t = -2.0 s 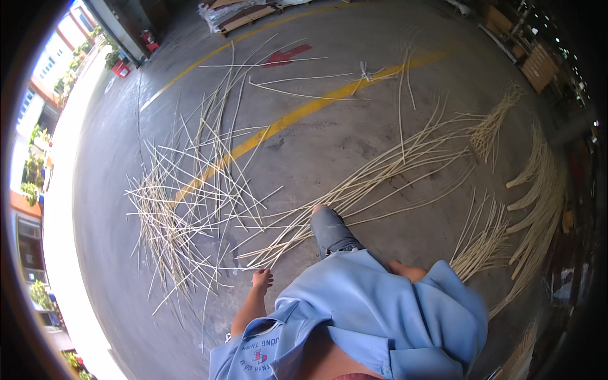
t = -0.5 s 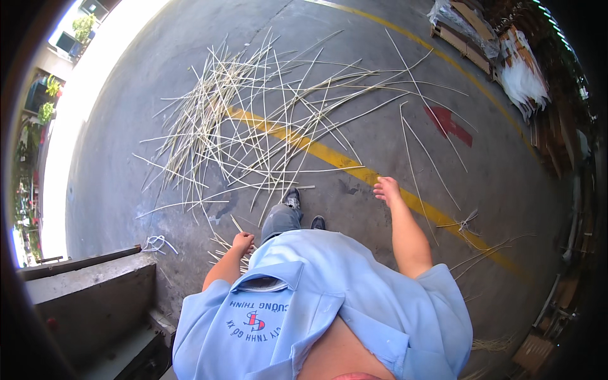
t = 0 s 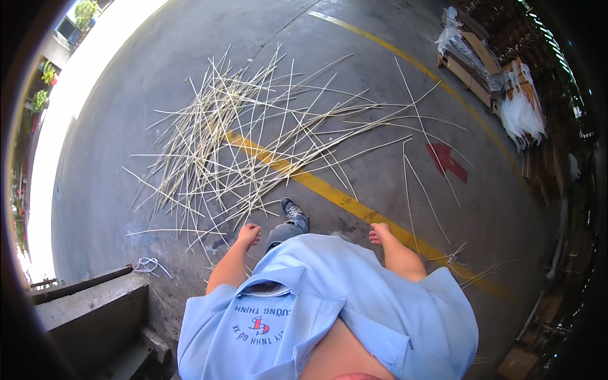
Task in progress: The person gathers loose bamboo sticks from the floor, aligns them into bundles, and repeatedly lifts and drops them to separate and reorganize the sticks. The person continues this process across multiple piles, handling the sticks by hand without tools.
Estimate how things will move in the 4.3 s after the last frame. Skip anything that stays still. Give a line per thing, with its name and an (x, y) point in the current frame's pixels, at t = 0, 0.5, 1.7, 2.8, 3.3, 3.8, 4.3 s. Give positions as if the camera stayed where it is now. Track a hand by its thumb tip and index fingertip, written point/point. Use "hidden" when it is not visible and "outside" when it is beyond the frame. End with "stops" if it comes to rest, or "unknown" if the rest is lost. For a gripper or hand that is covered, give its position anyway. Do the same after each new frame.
large bundle of bamboo sticks: (233, 147) (233, 147) (233, 147) (247, 135) (255, 131) (259, 126) (260, 115)
left hand: (262, 221)/(261, 222) (244, 184)/(244, 185) (204, 145)/(204, 149) (230, 123)/(226, 129) (239, 129)/(236, 126) (237, 124)/(240, 129) (233, 113)/(232, 112)
right hand: (365, 222)/(366, 226) (344, 187)/(346, 191) (254, 110)/(258, 114) (235, 123)/(247, 128) (247, 115)/(246, 126) (239, 115)/(244, 120) (241, 110)/(241, 112)

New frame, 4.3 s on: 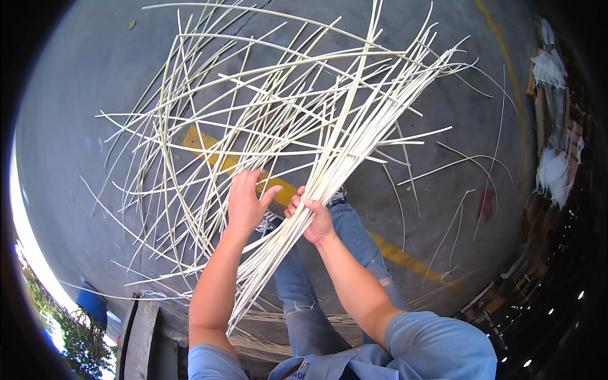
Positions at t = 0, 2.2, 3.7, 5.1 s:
large bundle of bamboo sticks: (333, 173) (381, 258) (421, 303) outside
left hand: (281, 194)/(272, 178) outside (310, 234)/(279, 190) (295, 342)/(293, 335)
right hand: (306, 200)/(299, 190) (348, 339)/(339, 335) (390, 324)/(387, 319) unknown

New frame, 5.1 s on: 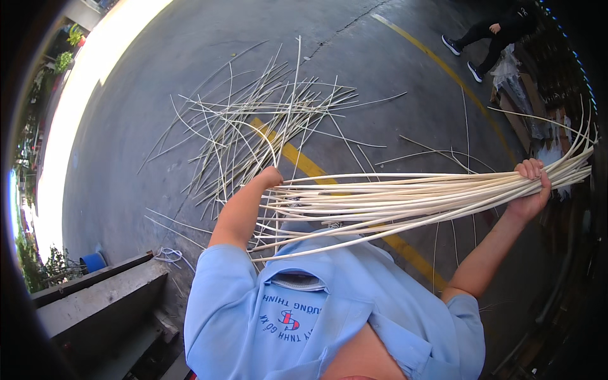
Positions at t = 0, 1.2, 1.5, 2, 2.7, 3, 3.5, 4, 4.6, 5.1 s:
large bundle of bamboo sticks: (418, 197) (509, 124) (480, 116) (434, 72) (422, 49) (396, 42) (406, 15) (429, 24) (516, 98) (467, 123)
few thin bamboo sticks: (280, 157) (156, 159) (135, 119) (289, 33) hidden hidden hidden hidden hidden hidden
left hand: (284, 184)/(284, 182) (164, 136)/(165, 123) (131, 84)/(130, 70) outside (395, 20)/outside (390, 21)/outside outside (475, 5)/(479, 18) (396, 101)/(402, 96) (427, 157)/(422, 139)
right hand: (544, 174)/(542, 167) (485, 117)/(487, 120) (453, 116)/(453, 115) (405, 103)/(398, 87) (371, 94)/(366, 50) (352, 87)/(353, 56) (378, 86)/(378, 62) (382, 147)/(383, 137) (468, 117)/(472, 86) (467, 133)/(474, 98)

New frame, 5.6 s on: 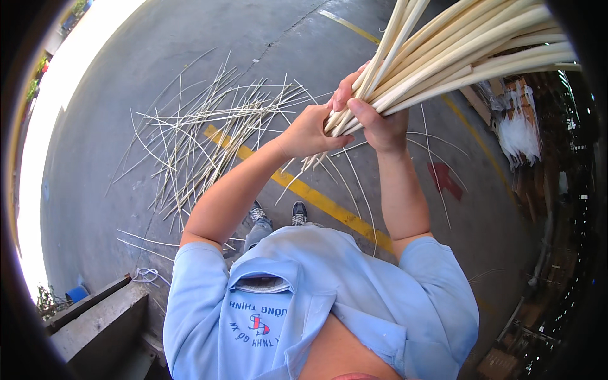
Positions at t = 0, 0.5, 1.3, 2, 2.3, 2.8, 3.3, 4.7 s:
large bundle of bamboo sticks: (371, 100) (364, 113) (266, 142) (285, 153) (279, 153) (287, 146) (283, 147) (282, 165)
left hand: (352, 143)/(349, 121) (330, 136)/(335, 118) (278, 174)/(272, 142) (163, 141)/(139, 154) (164, 120)/(176, 130) (150, 131)/(170, 110) (119, 126)/(129, 114) (156, 91)/(168, 84)
right hand: (351, 103)/(357, 72) (336, 189)/(351, 142) (310, 212)/(310, 204) (327, 225)/(327, 213) (324, 228)/(323, 214) (329, 224)/(330, 213) (325, 226)/(325, 212) (322, 204)/(312, 220)

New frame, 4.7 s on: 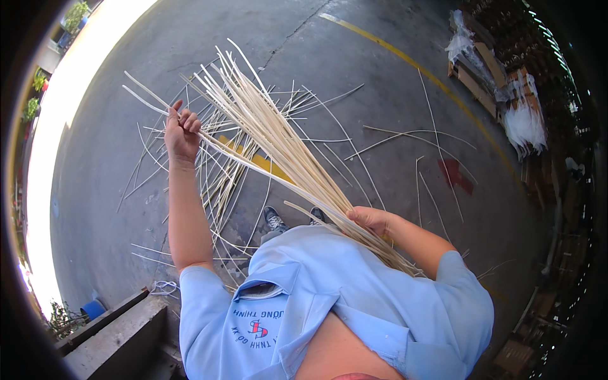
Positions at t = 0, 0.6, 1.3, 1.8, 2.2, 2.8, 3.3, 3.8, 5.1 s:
large bundle of bamboo sticks: (304, 176) (312, 186) (336, 184) (340, 185) (326, 177) (316, 175) (335, 195) (331, 222) (292, 216)
left hand: (168, 108)/(180, 101) (243, 151)/(251, 153) (374, 259)/(384, 239) (260, 142)/(263, 148) (197, 114)/(202, 118) (307, 161)/(318, 153) (340, 187)/(346, 189) (331, 213)/(341, 216) (223, 153)/(232, 153)
right hand: (347, 211)/(337, 227) (331, 230)/(324, 219) (339, 209)/(338, 207) (362, 219)/(358, 221) (372, 235)/(367, 233) (352, 226)/(351, 223) (387, 265)/(390, 265) (368, 270)/(380, 276) (401, 293)/(402, 286)

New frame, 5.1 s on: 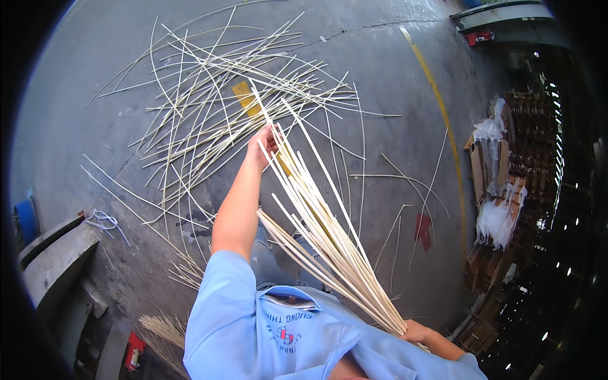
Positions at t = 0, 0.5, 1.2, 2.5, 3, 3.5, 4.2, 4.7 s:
large bundle of bamboo sticks: (333, 247) (354, 258) (367, 256) (381, 235) (371, 225) (371, 208) (358, 198) (345, 255)
left hand: (269, 120)/(279, 125) (282, 74)/(272, 84) (263, 53)/(262, 63) (300, 60)/(296, 69) (357, 175)/(350, 164) (377, 197)/(368, 181) (367, 208)/(359, 194) (348, 250)/(350, 252)
right hand: (392, 341)/(391, 335) (398, 322)/(395, 313) (398, 312)/(396, 301) (384, 296)/(381, 286) (383, 287)/(380, 278) (383, 277)/(381, 265) (383, 266)/(379, 260) (374, 311)/(373, 311)

